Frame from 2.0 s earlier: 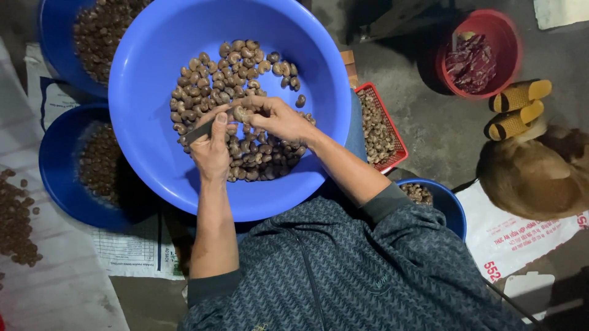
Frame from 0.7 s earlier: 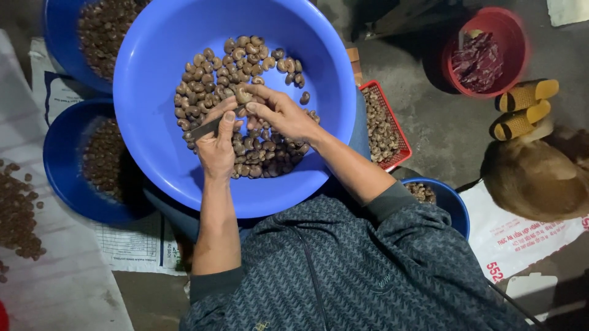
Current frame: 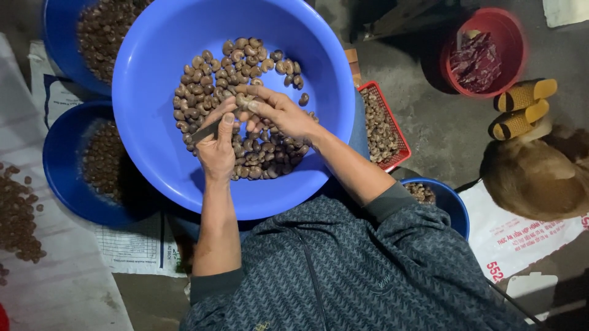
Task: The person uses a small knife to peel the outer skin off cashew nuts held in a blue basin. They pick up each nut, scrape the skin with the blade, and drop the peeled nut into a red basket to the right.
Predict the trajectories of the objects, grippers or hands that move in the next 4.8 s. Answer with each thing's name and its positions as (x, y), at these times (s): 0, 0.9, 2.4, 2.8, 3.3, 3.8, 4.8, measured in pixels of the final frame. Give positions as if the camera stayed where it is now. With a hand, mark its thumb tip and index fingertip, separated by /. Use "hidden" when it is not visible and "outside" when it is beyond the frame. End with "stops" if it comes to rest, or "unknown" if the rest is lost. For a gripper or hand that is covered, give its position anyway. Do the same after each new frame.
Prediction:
right hand: (252, 103)/(239, 89) (247, 109)/(237, 94) (246, 115)/(240, 98) (243, 115)/(243, 107) (248, 117)/(245, 107) (245, 116)/(246, 101) (256, 107)/(252, 92)

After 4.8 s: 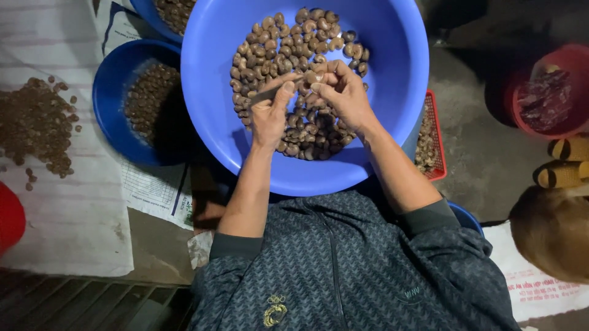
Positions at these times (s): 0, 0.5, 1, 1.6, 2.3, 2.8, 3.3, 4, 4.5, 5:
cashew nut: (311, 78) (466, 89) hidden hidden hidden hidden hidden hidden hidden hidden
left hand: (291, 89)/(292, 77) (290, 84)/(291, 74) (287, 84)/(288, 74) (280, 82)/(282, 70) (285, 82)/(285, 74) (286, 83)/(292, 71) (290, 89)/(295, 80) stops
right hand: (317, 88)/(316, 72) (464, 94)/(474, 90) (467, 111)/(471, 106) (317, 91)/(309, 84) (309, 89)/(301, 71) (315, 93)/(305, 66) (309, 84)/(303, 63) (308, 94)/(303, 70) (309, 93)/(307, 71) (311, 88)/(308, 64)

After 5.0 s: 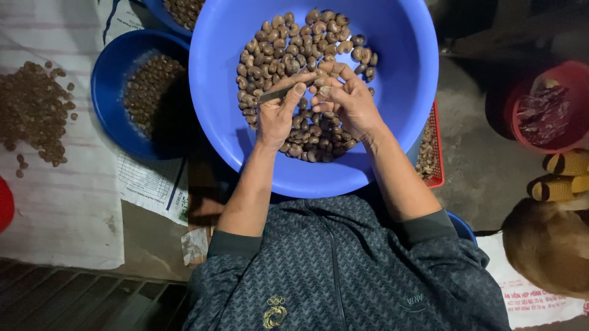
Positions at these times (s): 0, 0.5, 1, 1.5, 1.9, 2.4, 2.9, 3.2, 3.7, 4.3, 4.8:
right hand: (325, 90)/(322, 66) (320, 93)/(321, 66) (319, 91)/(319, 69) (313, 95)/(318, 75) (309, 99)/(316, 78) (315, 92)/(316, 74) (320, 93)/(316, 73) (319, 92)/(317, 71) (318, 95)/(314, 73) (319, 90)/(318, 69) (325, 85)/(323, 69)

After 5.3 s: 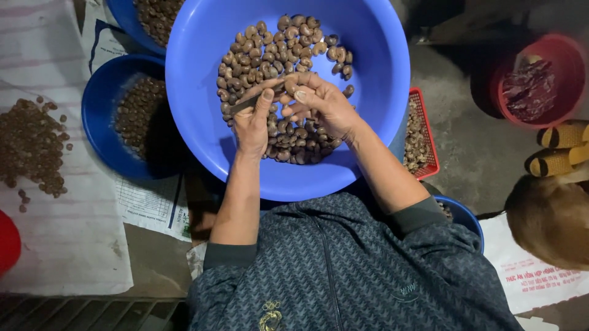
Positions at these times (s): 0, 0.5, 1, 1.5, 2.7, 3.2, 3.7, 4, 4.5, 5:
cashew nut: (291, 87) (295, 89) (439, 103) hidden hidden hidden hidden hidden hidden hidden
right hand: (298, 93)/(291, 81) (297, 100)/(293, 82) (438, 100)/(450, 92) (426, 129)/(438, 119) (302, 128)/(299, 122) (294, 95)/(289, 83) (295, 93)/(291, 70) (296, 100)/(292, 73) (298, 91)/(291, 76) (293, 100)/(291, 78)

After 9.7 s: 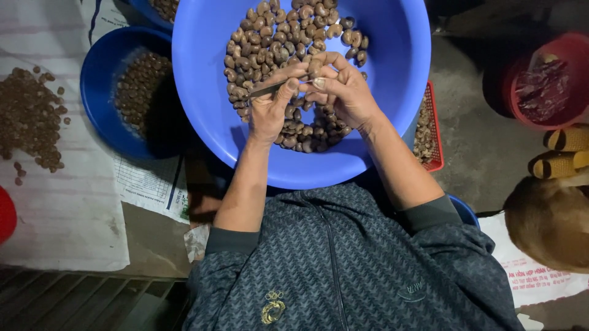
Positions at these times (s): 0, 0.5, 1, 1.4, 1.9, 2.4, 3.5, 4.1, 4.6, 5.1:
cashew nut: (316, 70) (312, 73) (309, 78) (398, 60) hidden hidden hidden hidden hidden hidden
left hand: (296, 85)/(301, 73) (294, 82)/(298, 72) (293, 78)/(297, 70) (289, 79)/(294, 70) (289, 75)/(290, 65) (287, 76)/(289, 66) (283, 76)/(284, 67) (290, 79)/(292, 68) stops
right hand: (317, 83)/(314, 59) (316, 86)/(310, 61) (313, 91)/(308, 62) (391, 70)/(412, 44) (434, 133)/(442, 124) (481, 88)/(479, 80) (313, 142)/(304, 134) (307, 78)/(298, 73) (309, 78)/(304, 60) (312, 83)/(305, 57)

